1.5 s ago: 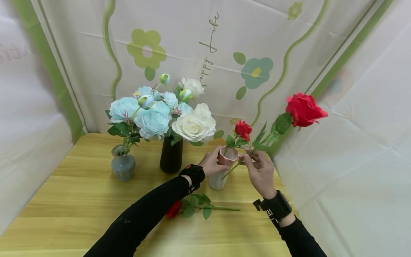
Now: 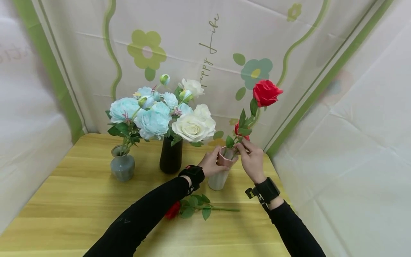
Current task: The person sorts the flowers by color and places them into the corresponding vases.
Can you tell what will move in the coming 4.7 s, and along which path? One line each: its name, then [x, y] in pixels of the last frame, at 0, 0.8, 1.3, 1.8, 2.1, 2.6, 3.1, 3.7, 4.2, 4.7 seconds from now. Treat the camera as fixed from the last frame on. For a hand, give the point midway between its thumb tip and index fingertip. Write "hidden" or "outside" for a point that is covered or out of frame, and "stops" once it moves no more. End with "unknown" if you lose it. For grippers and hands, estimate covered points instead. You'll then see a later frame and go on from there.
red rose with leafy stem: [258, 107] [226, 127] stops
red rose with leafy stem: [193, 207] [193, 207] [193, 207] [193, 207] [193, 207] [192, 207] [192, 207] [188, 221] [187, 233] [194, 226]
right hand: [236, 144] [236, 153] [227, 181] [220, 200] [215, 210] [213, 213] [215, 211] [214, 215] [214, 217] [217, 209]

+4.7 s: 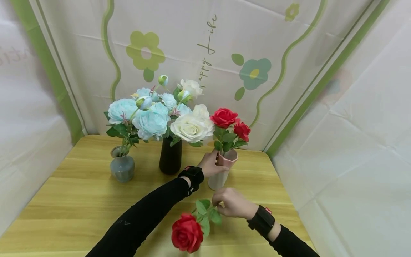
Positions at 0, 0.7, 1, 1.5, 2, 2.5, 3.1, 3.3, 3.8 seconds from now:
red rose with leafy stem: [193, 226] [230, 179] [243, 162] [267, 129] [297, 118] [269, 115] [254, 125] [241, 146] [243, 146]
right hand: [217, 209] [231, 183] [237, 169] [249, 164] [257, 142] [244, 141] [237, 148] [241, 152] unknown

